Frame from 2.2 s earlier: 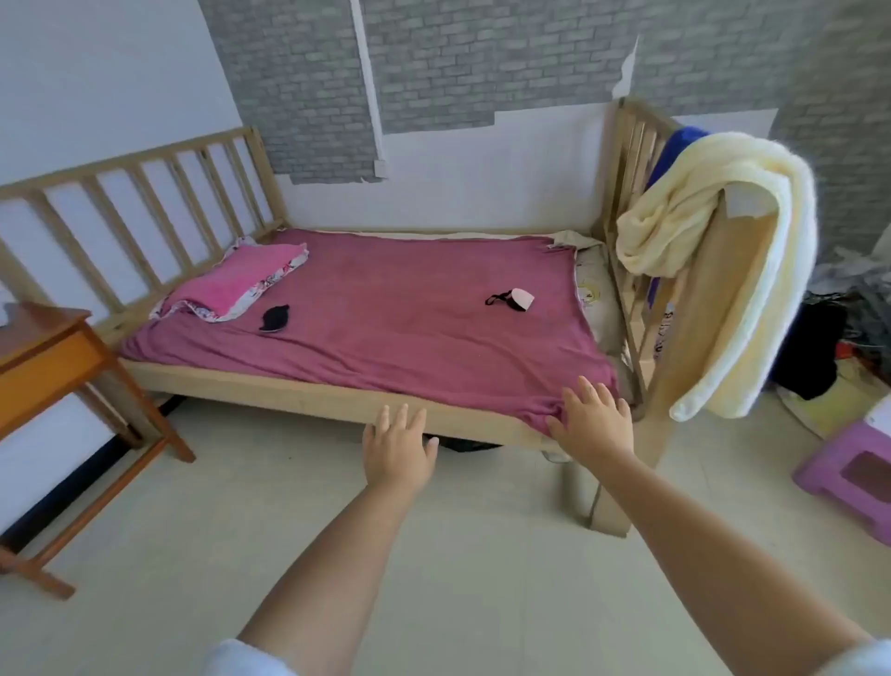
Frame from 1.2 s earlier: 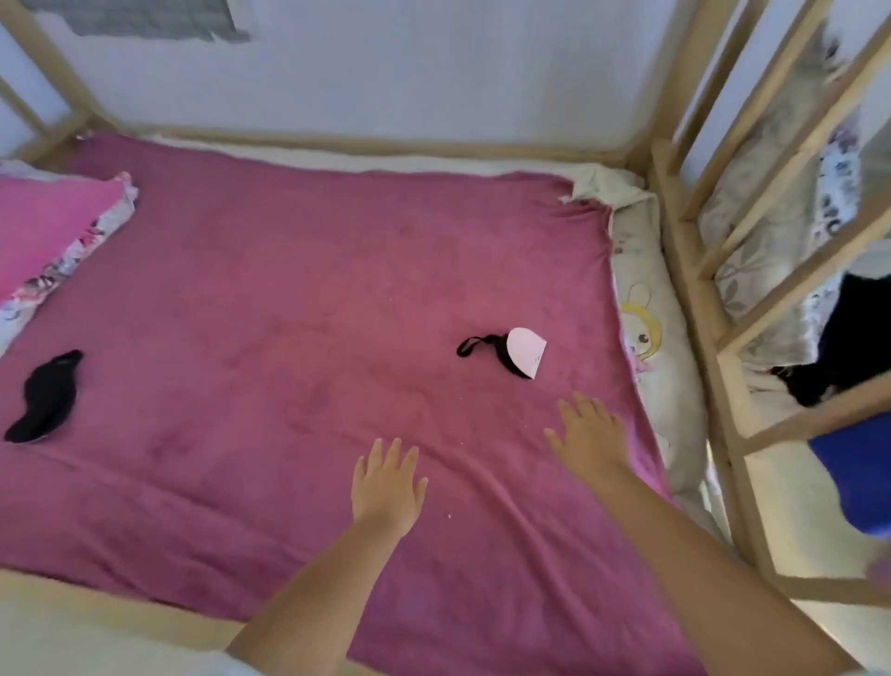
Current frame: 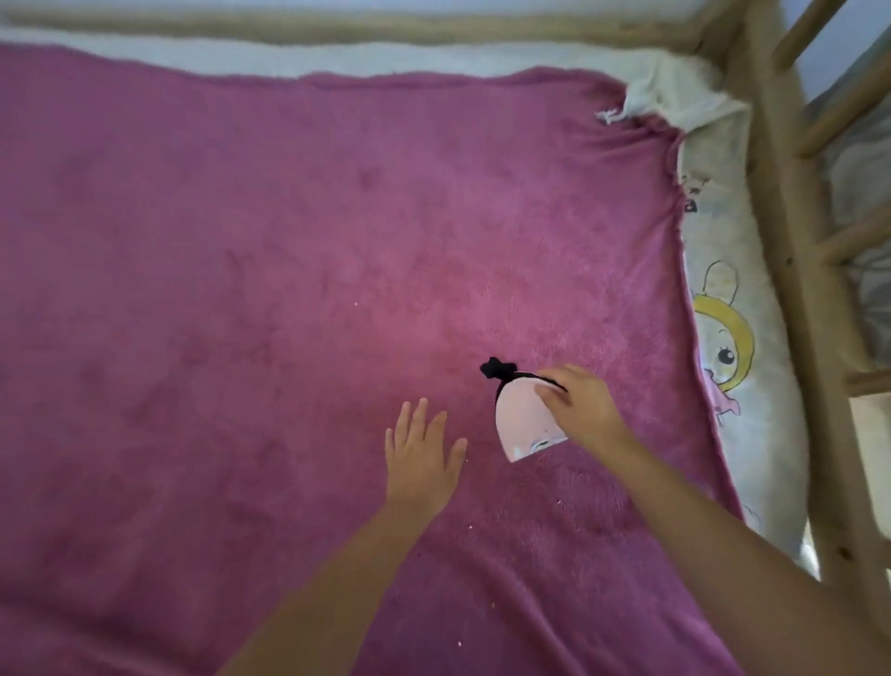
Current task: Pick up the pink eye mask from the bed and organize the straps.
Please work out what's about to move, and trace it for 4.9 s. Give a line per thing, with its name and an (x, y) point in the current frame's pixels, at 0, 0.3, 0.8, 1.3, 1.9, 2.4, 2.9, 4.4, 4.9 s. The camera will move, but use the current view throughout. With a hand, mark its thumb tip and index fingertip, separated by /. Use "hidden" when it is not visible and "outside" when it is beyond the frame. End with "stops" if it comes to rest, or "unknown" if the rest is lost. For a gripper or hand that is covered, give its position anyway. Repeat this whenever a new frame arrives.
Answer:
pink eye mask: (526, 417) (521, 543) hidden hidden hidden hidden hidden hidden hidden
left hand: (466, 432)/(442, 406) (473, 540)/(461, 507) unknown
right hand: (541, 384)/(530, 374) (561, 497)/(540, 467) unknown

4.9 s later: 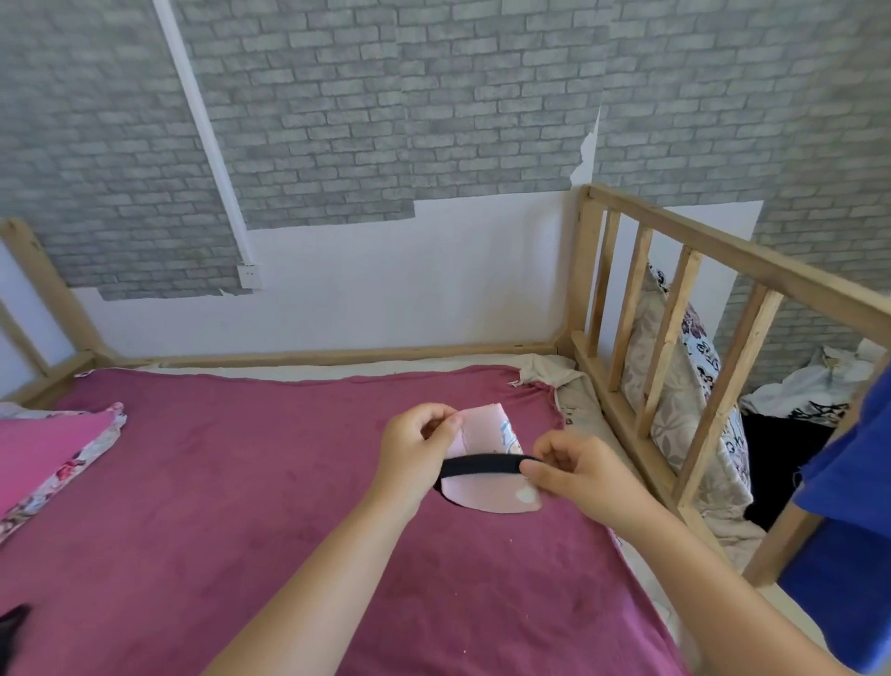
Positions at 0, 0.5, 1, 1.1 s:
pink eye mask: (487, 461) (388, 566) outside outside
left hand: (455, 414)/(467, 424) (339, 536)/(343, 522) outside outside
right hand: (516, 465)/(535, 477) (396, 549)/(392, 546) outside outside

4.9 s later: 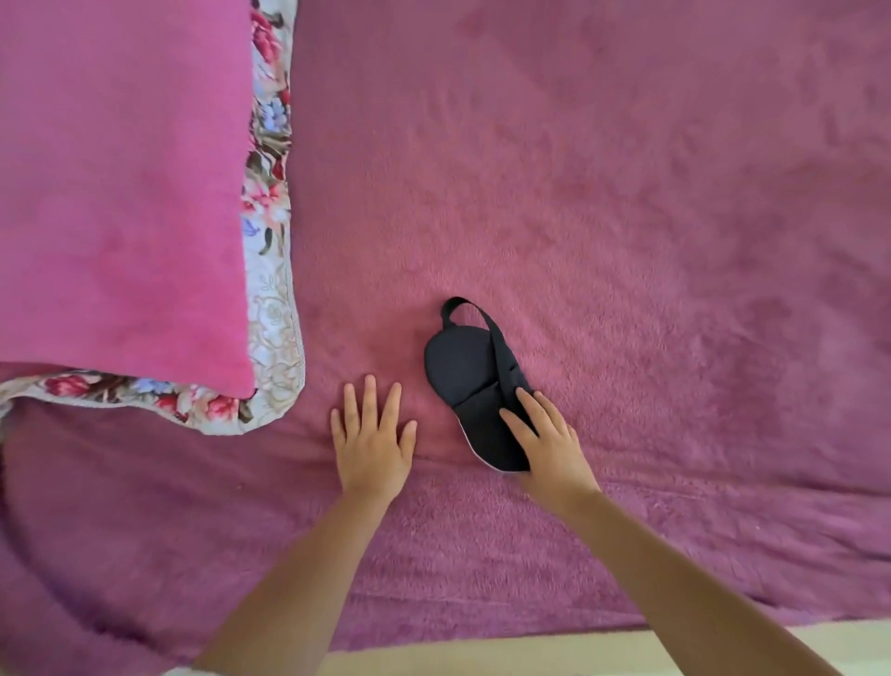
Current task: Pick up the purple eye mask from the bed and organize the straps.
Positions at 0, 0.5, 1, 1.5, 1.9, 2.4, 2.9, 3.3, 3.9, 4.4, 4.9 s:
purple eye mask with black back: (480, 394) (486, 372) hidden hidden hidden hidden hidden hidden hidden hidden hidden
left hand: (416, 420)/(397, 412) (467, 397)/(448, 335) unknown
right hand: (519, 456)/(501, 397) (584, 423)/(551, 391) unknown

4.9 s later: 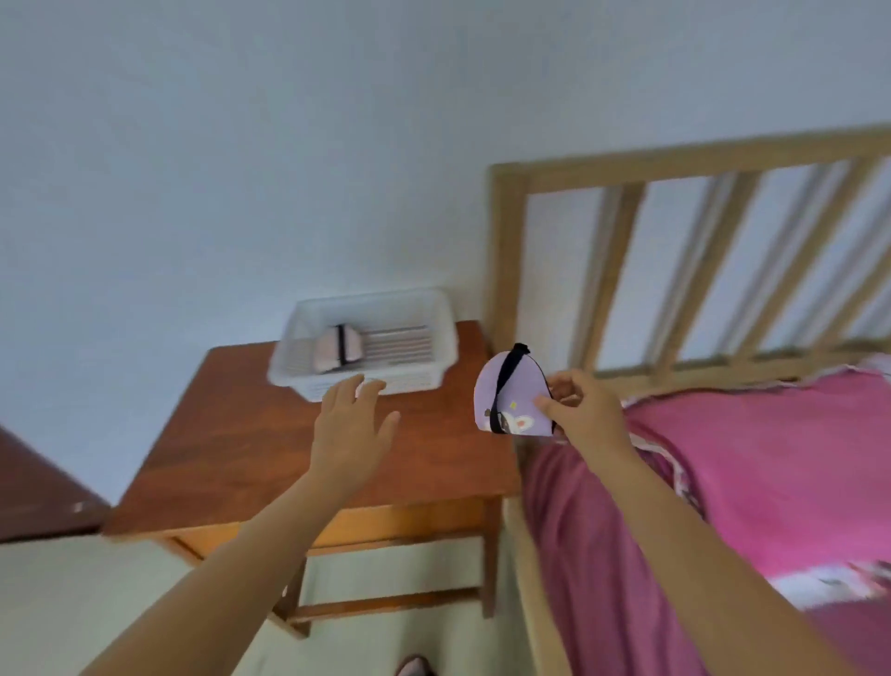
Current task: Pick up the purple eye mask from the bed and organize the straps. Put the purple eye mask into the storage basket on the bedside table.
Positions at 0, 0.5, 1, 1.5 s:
purple eye mask with black back: (512, 396) (357, 312) (375, 337) (369, 329)
left hand: (393, 408)/(377, 378) (295, 342)/(288, 321) (314, 343)/(290, 319) (316, 338)/(292, 315)
right hand: (534, 402)/(537, 394) (389, 319)/(390, 313) (402, 347)/(401, 351) (400, 269)/(402, 272)

